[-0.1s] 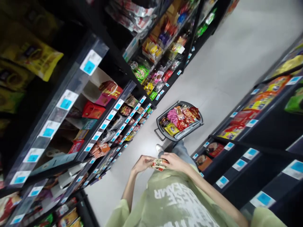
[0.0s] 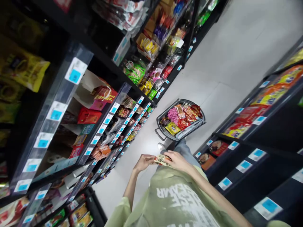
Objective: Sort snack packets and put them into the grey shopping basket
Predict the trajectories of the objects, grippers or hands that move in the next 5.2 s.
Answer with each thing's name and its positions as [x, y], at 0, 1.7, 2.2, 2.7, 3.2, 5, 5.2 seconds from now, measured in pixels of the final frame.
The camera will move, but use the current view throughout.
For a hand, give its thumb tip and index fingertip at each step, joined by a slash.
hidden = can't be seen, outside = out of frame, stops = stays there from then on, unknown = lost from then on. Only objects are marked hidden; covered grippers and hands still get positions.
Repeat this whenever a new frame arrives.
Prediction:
cream snack packets: [162, 161] [174, 149] [164, 126] [158, 123] [154, 126] [141, 109] [141, 109]
left hand: [156, 160]/[158, 158] [132, 123]/[129, 119] [162, 128]/[163, 127] [157, 124]/[153, 120] [155, 128]/[155, 126] [142, 110]/[141, 109] [142, 110]/[140, 108]
right hand: [165, 159]/[164, 159] [173, 145]/[174, 146] [164, 123]/[165, 124] [159, 124]/[159, 123] [156, 127]/[154, 124] [149, 120]/[147, 118] [155, 129]/[153, 129]

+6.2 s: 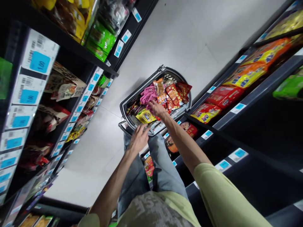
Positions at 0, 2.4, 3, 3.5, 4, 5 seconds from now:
bunch of pink snack packets: [149, 96] hidden outside outside outside hidden

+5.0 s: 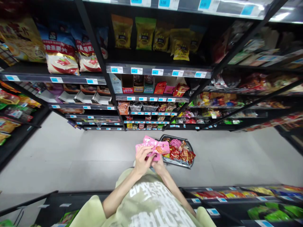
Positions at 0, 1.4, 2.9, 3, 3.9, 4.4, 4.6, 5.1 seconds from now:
bunch of pink snack packets: [152, 149] [150, 156] [145, 155] [144, 155] [140, 152] [147, 154] [142, 156] [140, 155]
left hand: [152, 154]/[154, 151] [145, 158]/[144, 152] [145, 158]/[145, 150] [147, 158]/[146, 150] [141, 151]/[142, 149] [143, 156]/[143, 150] [137, 152]/[142, 149] [142, 155]/[135, 146]
right hand: [150, 159]/[151, 151] [153, 154]/[152, 153] [146, 153]/[148, 152] [147, 152]/[147, 151] [167, 146]/[169, 146] [158, 146]/[159, 144] [148, 147]/[147, 146] [146, 147]/[146, 145]

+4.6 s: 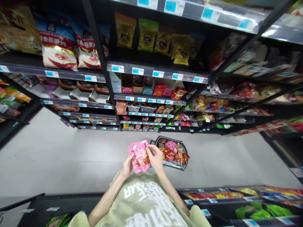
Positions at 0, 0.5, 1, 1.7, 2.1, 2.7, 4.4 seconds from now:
bunch of pink snack packets: [140, 156] [139, 156] [144, 151] [142, 142] [158, 140] [200, 134] [188, 113]
left hand: [136, 153]/[140, 150] [141, 156]/[133, 147] [138, 149]/[131, 145] unknown
right hand: [146, 148]/[146, 147] [145, 147]/[144, 146] [155, 144]/[148, 142] [148, 141]/[143, 140] [165, 138]/[158, 134] [204, 136]/[198, 133] [187, 115]/[189, 112]

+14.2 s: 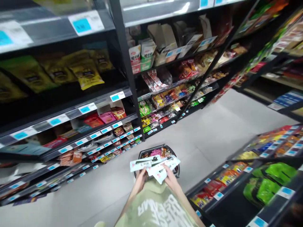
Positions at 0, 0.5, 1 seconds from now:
long white snack packet: [143, 164] [126, 172] [139, 197]
bunch of long white snack packets: [163, 168] [166, 174] [163, 180]
left hand: [146, 168]/[144, 163] [120, 167]/[123, 164] [136, 187]/[136, 183]
right hand: [163, 165]/[163, 164] [165, 174]/[165, 168] [156, 186]/[159, 174]

